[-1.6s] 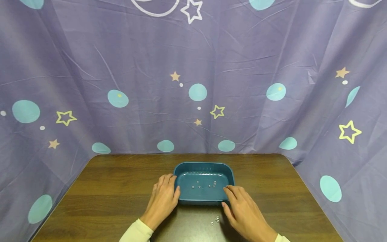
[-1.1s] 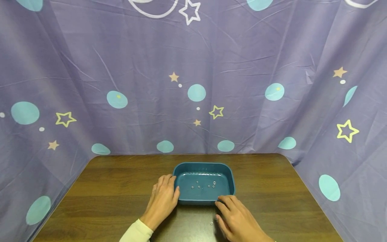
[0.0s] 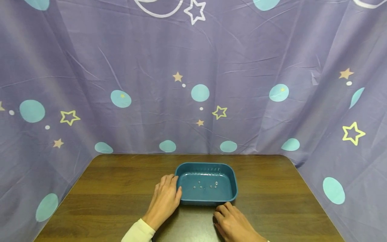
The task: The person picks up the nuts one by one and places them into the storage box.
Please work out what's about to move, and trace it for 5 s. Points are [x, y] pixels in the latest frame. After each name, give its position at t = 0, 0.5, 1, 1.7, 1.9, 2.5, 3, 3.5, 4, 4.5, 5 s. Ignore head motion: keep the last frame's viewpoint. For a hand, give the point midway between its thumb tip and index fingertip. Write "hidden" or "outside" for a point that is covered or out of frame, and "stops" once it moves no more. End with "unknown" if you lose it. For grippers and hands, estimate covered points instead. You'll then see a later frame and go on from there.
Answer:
small silver hex nut: hidden hidden hidden hidden hidden [217, 220] [215, 215] [216, 200] [218, 185] [218, 176] [211, 179]
right hand: [211, 220] [214, 220] [217, 221] [217, 221] [218, 222] [217, 223] [213, 217] [214, 202] [215, 185] [213, 177] [207, 179]

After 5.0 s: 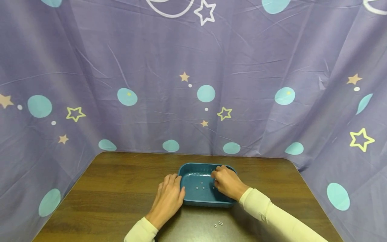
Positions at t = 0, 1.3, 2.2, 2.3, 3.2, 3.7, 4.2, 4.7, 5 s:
left hand: [178, 183] [178, 183] [178, 183] [178, 183] [178, 183] [188, 185] [198, 193] [210, 206] [214, 214]
right hand: [211, 180] [214, 181] [221, 183] [223, 183] [232, 184] stops

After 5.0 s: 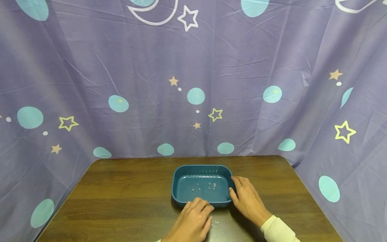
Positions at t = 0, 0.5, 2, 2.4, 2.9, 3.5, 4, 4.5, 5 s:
small silver hex nut: [216, 222] [216, 222] hidden hidden hidden hidden hidden hidden [196, 176]
left hand: [207, 213] [211, 222] [212, 232] [211, 230] [212, 228] [214, 228] [213, 220] [199, 192] [190, 180]

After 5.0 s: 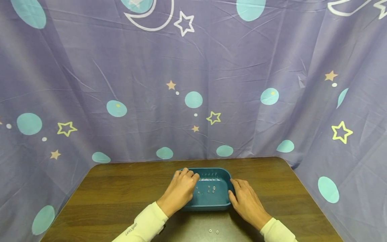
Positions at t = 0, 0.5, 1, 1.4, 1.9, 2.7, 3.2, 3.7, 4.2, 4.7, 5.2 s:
small silver hex nut: [195, 179] [192, 180] [193, 182] hidden hidden [188, 188] stops
left hand: [189, 183] [188, 182] [188, 184] [187, 187] [188, 187] [177, 179] stops

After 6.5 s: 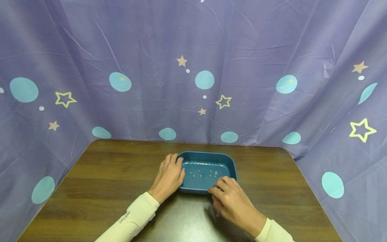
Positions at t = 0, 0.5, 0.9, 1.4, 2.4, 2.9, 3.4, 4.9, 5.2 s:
small silver hex nut: [211, 194] [218, 178] [220, 175] [220, 173] hidden hidden hidden [220, 177] [220, 177]
left hand: [178, 164] [178, 164] [178, 164] [179, 165] [179, 165] [179, 165] [179, 165] [196, 180] [201, 189]
right hand: [208, 194] [213, 179] [216, 176] [214, 173] [216, 173] [215, 174] [214, 178] [230, 171] [230, 172]

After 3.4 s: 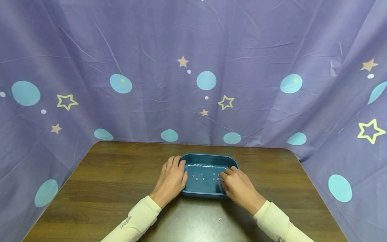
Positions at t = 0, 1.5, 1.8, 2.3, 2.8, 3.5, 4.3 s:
left hand: [181, 167] [198, 183] [203, 192] [216, 207] [220, 218] [214, 221] unknown
right hand: [216, 180] [233, 174] [233, 174] unknown

